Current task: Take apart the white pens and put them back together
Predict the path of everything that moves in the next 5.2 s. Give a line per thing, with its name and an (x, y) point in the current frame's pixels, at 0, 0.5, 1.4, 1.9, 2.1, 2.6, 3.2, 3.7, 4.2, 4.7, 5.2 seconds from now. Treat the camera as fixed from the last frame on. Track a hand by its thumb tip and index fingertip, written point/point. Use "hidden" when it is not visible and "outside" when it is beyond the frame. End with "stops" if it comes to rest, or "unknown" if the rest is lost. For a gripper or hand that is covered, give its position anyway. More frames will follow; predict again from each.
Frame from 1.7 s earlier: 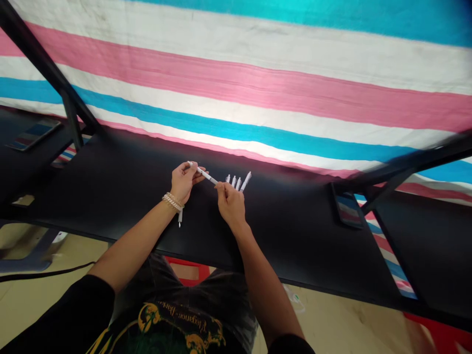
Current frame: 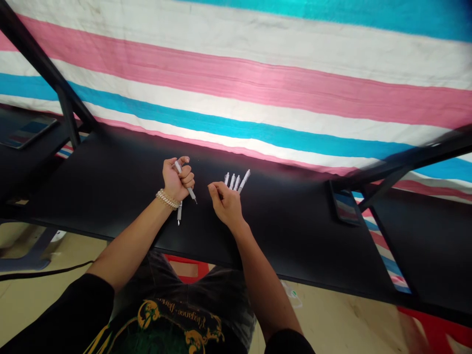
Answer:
white pen: (186, 182) (194, 181) (215, 213) stops
white pen: (179, 212) (179, 212) (181, 202) (203, 181) (201, 179) (199, 171) (195, 166) (197, 168) (192, 165) (193, 167) (200, 171)
left hand: (177, 154)/(186, 162) (185, 152)/(203, 167) (165, 146)/(176, 155) (198, 160)/(201, 162) (202, 162)/(203, 162) (189, 155)/(190, 156) (186, 153)/(187, 154) (189, 155)/(189, 155) (181, 152)/(181, 154) (183, 154)/(184, 156) (194, 158)/(193, 161)
right hand: (211, 186)/(208, 187) (194, 203)/(191, 198) (176, 217)/(177, 209) (204, 194)/(202, 189) (205, 190)/(206, 183) (212, 181)/(205, 174) (208, 173)/(205, 169) (209, 175)/(204, 171) (218, 178)/(208, 169) (216, 178)/(207, 171) (212, 181)/(208, 165)

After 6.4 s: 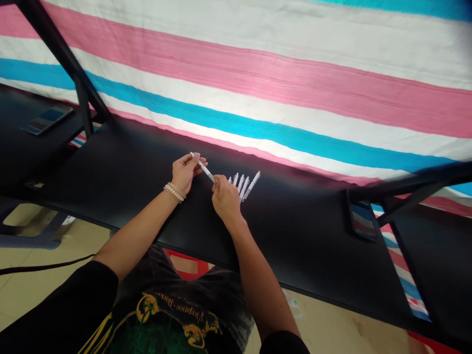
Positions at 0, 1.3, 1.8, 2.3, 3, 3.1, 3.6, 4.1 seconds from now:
white pen: (230, 181) (230, 181) (230, 181) (225, 198) (223, 193) stops
white pen: (206, 171) (195, 185) (212, 197) (217, 202) (219, 191) stops
white pen: (235, 181) (235, 181) (235, 181) (238, 198) (237, 197) stops
white pen: (240, 184) (240, 184) (240, 184) (240, 184) (251, 201) (252, 200) (250, 197) (245, 199)
white pen: (244, 188) (244, 188) (244, 188) (254, 206) (258, 203) (260, 201) (256, 198) (251, 201)
white pen: (251, 185) (251, 185) (252, 185) (247, 193) (243, 189) (243, 188) (249, 190) (245, 191)
left hand: (201, 152)/(200, 156) (196, 156)/(202, 159) (222, 173)/(224, 168) (227, 223)/(237, 187) (232, 216)/(239, 185) stops
right hand: (216, 178)/(211, 177) (236, 173)/(232, 178) (253, 183)/(253, 178) (246, 191)/(244, 187) (239, 189)/(237, 184) (239, 189)/(237, 183) (243, 193)/(242, 190) (241, 193)/(238, 193)

